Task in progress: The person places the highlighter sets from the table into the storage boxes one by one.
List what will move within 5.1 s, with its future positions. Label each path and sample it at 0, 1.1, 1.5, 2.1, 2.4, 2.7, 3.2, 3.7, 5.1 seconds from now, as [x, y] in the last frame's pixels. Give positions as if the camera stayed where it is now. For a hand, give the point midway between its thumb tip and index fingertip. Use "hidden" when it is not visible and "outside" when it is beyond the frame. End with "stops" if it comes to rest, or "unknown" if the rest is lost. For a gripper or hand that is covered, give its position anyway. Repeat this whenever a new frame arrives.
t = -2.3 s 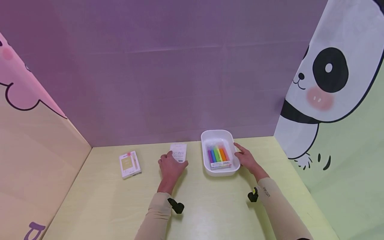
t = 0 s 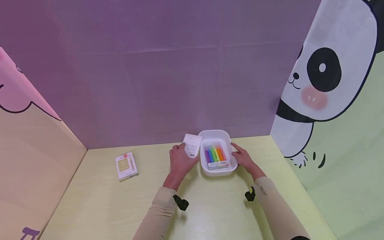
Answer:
white highlighter box with barcode label: [191, 146] [200, 144] [203, 145] [206, 145] [208, 145] [210, 145] [212, 146] [214, 147] [216, 155]
left hand: [187, 149] [193, 148] [196, 148] [199, 149] [201, 149] [203, 149] [205, 149] [208, 151] [199, 149]

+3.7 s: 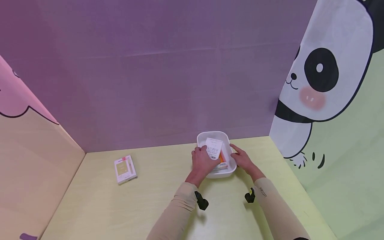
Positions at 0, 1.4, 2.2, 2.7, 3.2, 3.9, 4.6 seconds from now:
white highlighter box with barcode label: [214, 149] [215, 157] stops
left hand: [207, 153] [198, 150] [190, 153] [184, 155] [180, 157] [172, 159] [164, 161]

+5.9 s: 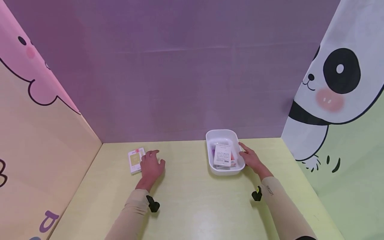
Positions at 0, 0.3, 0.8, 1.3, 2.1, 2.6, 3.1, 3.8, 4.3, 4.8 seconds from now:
white highlighter box with yellow panel: [137, 161] [137, 161] [137, 161] [137, 161] [138, 158] [135, 159] [133, 159] [137, 157] [141, 157] [149, 154]
left hand: [156, 154] [152, 154] [147, 154] [143, 156] [139, 158] [133, 161] [131, 161] [133, 160] [137, 160] [145, 157]

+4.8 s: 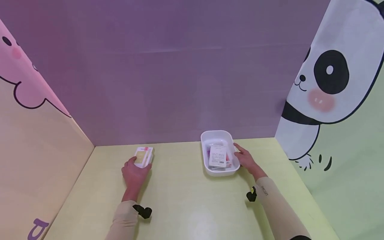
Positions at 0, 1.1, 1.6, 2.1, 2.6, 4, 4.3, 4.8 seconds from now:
white highlighter box with yellow panel: [143, 157] [159, 155] [162, 154] [166, 152] [171, 150] [181, 148] [183, 147] [185, 147]
left hand: [139, 160] [154, 158] [157, 156] [161, 155] [165, 153] [174, 151] [176, 150] [178, 150]

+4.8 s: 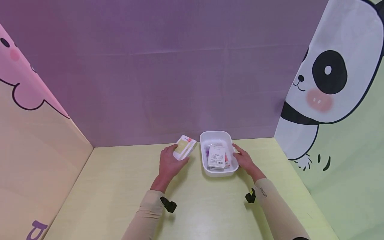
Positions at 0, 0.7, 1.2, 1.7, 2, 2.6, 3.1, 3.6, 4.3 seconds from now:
white highlighter box with yellow panel: [184, 147] [190, 145] [195, 143] [199, 142] [201, 141] [207, 142] [211, 144] [215, 146] [218, 148]
left hand: [178, 150] [183, 148] [187, 146] [191, 145] [193, 144] [199, 146] [203, 147] [206, 149] [210, 151]

